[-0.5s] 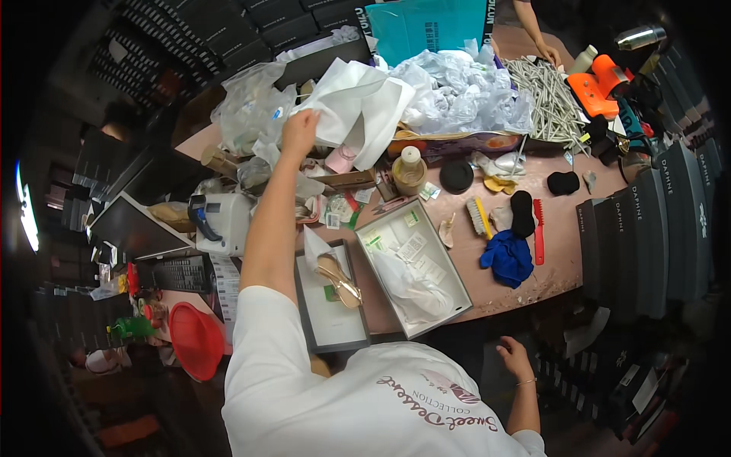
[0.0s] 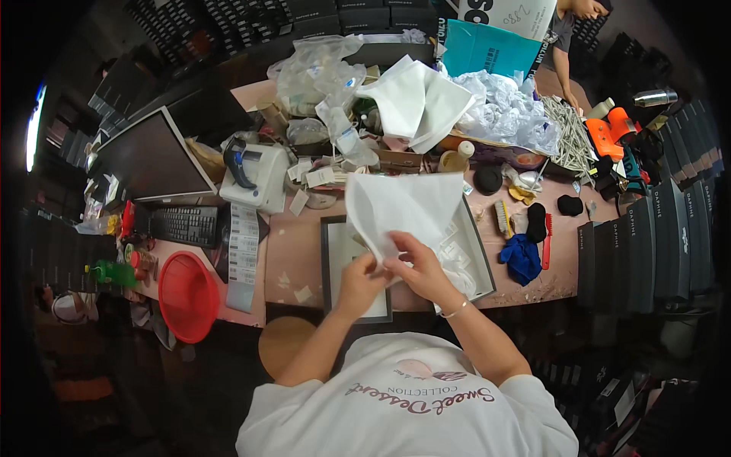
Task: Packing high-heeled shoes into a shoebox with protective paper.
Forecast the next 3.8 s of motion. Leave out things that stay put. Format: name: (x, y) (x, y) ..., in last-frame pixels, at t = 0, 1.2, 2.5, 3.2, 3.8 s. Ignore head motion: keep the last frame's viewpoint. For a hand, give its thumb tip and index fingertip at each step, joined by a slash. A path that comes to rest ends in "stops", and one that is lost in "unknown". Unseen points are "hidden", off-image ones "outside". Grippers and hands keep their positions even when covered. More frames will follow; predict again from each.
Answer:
white protective shoe bag: (402, 211) (323, 315) (409, 252) (542, 291) (531, 270)
gold high-heeled shoe: hidden (351, 243) (418, 270) hidden hidden
left hand: (392, 269)/(385, 261) (294, 279)/(296, 267) (438, 318)/(456, 310) (426, 230)/(433, 225) (427, 221)/(425, 218)
right hand: (386, 265)/(387, 235) (367, 266)/(364, 247) (418, 280)/(411, 260) (517, 291)/(523, 280) (513, 338)/(514, 325)

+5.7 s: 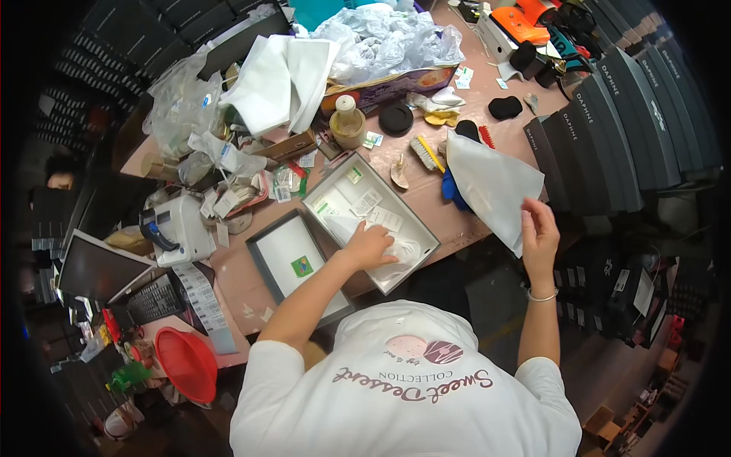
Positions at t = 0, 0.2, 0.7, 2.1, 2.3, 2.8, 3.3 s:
white protective shoe bag: (493, 186) (493, 186) (493, 186) (404, 222) (414, 223) (459, 247) (381, 198)
shoe wrapped in white paper: (372, 243) (371, 241) (370, 242) (340, 242) (340, 242) (340, 242) hidden
left hand: (393, 261)/(386, 241) (396, 265)/(387, 247) (385, 254)/(382, 238) (432, 225)/(466, 229) (408, 244)/(411, 204) (422, 244)/(425, 194) (361, 197)/(373, 193)
right hand: (519, 215)/(518, 203) (408, 239)/(403, 224) (389, 231)/(396, 220) (413, 292)/(394, 286) (437, 322)/(415, 313) (480, 281)/(485, 248) (396, 218)/(401, 185)

